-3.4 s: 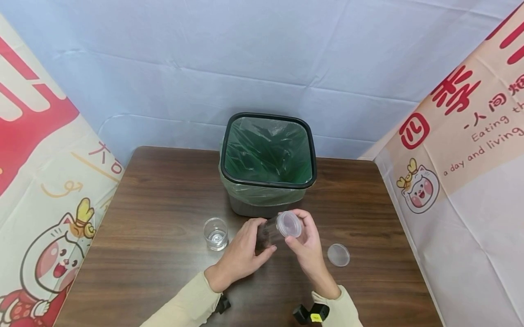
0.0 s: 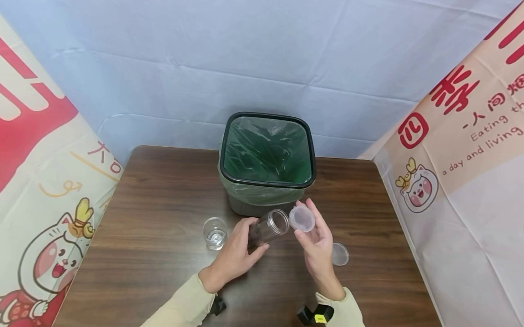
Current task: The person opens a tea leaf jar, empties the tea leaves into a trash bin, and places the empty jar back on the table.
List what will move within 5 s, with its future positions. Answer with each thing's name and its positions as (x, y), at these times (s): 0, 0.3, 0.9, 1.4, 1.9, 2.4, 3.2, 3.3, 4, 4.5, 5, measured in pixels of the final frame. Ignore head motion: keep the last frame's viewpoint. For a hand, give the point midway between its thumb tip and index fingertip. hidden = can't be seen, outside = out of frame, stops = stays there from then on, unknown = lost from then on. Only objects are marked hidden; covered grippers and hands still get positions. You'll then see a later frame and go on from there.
clear plastic tea jar: (268, 227) (267, 227) (263, 230) (259, 230) (252, 230) (240, 228) (233, 224) (232, 224) (228, 222) (224, 217) (218, 214)
translucent round inner jar lid: (301, 219) (306, 219) (309, 223) (312, 224) (311, 227) (306, 236) (303, 246) stops
left hand: (269, 232) (268, 232) (266, 234) (262, 234) (256, 233) (246, 231) (240, 228) (239, 229) (235, 226) (230, 223) (225, 220)
right hand: (307, 216) (311, 220) (316, 221) (318, 221) (316, 226) (308, 234) (305, 246) (304, 247) (304, 246) (317, 225) (323, 216)

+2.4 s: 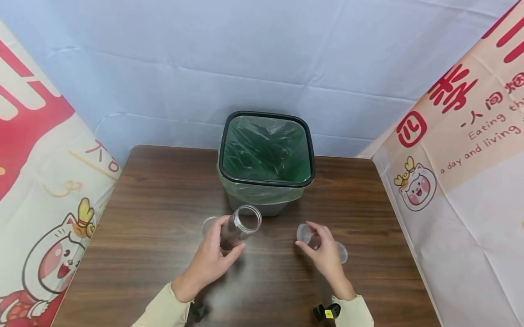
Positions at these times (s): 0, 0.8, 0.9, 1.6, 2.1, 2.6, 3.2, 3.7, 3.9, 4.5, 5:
clear plastic tea jar: (239, 227) (232, 223) (231, 223) (227, 221) (223, 217) (217, 213) (209, 203) (202, 199) (200, 199) (197, 196) (193, 192)
translucent round inner jar lid: (305, 234) (302, 245) stops
left hand: (245, 230) (239, 227) (238, 228) (234, 225) (229, 222) (224, 219) (216, 209) (209, 205) (206, 205) (203, 202) (198, 199)
right hand: (307, 233) (304, 244) (303, 245) (303, 244) (316, 224) (322, 214) (326, 199) (327, 185) (327, 179) (319, 172) (319, 174)

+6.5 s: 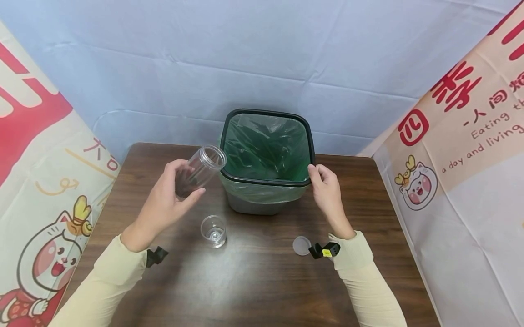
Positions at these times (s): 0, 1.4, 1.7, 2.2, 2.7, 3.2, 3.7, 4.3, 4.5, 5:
clear plastic tea jar: (199, 171) (211, 146) (213, 141) (216, 140) (221, 142) (224, 140) (227, 137) (230, 136) stops
left hand: (201, 178) (209, 150) (210, 145) (213, 142) (216, 139) (217, 135) (219, 126) (224, 127) (227, 128) (231, 131)

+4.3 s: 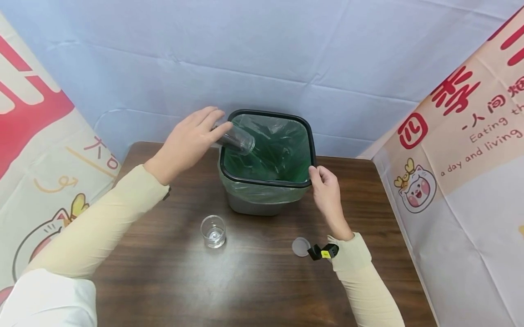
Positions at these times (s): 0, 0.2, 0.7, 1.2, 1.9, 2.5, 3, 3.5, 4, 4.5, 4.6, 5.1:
clear plastic tea jar: (232, 136) (233, 136) (236, 137) (235, 136) (236, 138) (241, 135) (235, 133) (241, 131) (236, 130) (238, 131) (239, 131) (239, 136)
left hand: (227, 127) (229, 128) (234, 131) (234, 131) (235, 131) (240, 129) (235, 130) (234, 126) (233, 125) (232, 122) (232, 121) (233, 126)

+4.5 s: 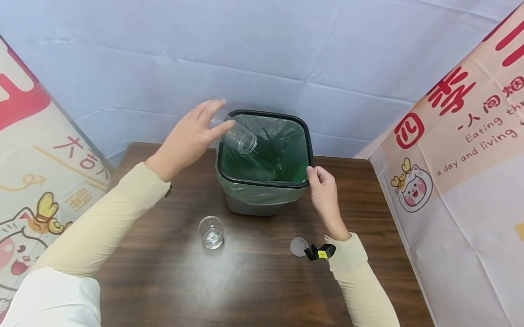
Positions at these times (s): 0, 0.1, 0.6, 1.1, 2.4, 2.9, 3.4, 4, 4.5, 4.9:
clear plastic tea jar: (234, 134) (235, 134) (235, 139) (223, 134) (198, 152) (187, 163) (174, 179) (170, 197) (172, 214) (174, 223)
left hand: (228, 125) (228, 124) (229, 129) (219, 131) (206, 156) (197, 166) (188, 180) (184, 196) (185, 212) (186, 220)

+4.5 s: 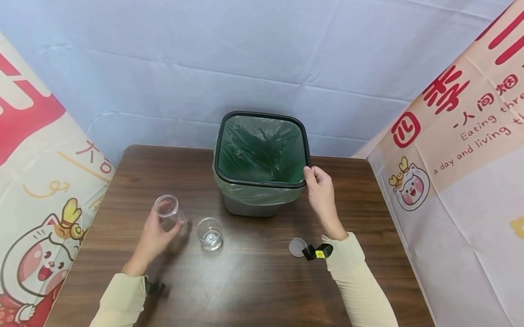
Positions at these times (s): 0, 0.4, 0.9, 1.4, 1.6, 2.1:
clear plastic tea jar: (170, 214) (173, 223) (176, 228) stops
left hand: (183, 213) (184, 221) (186, 227) (186, 231) stops

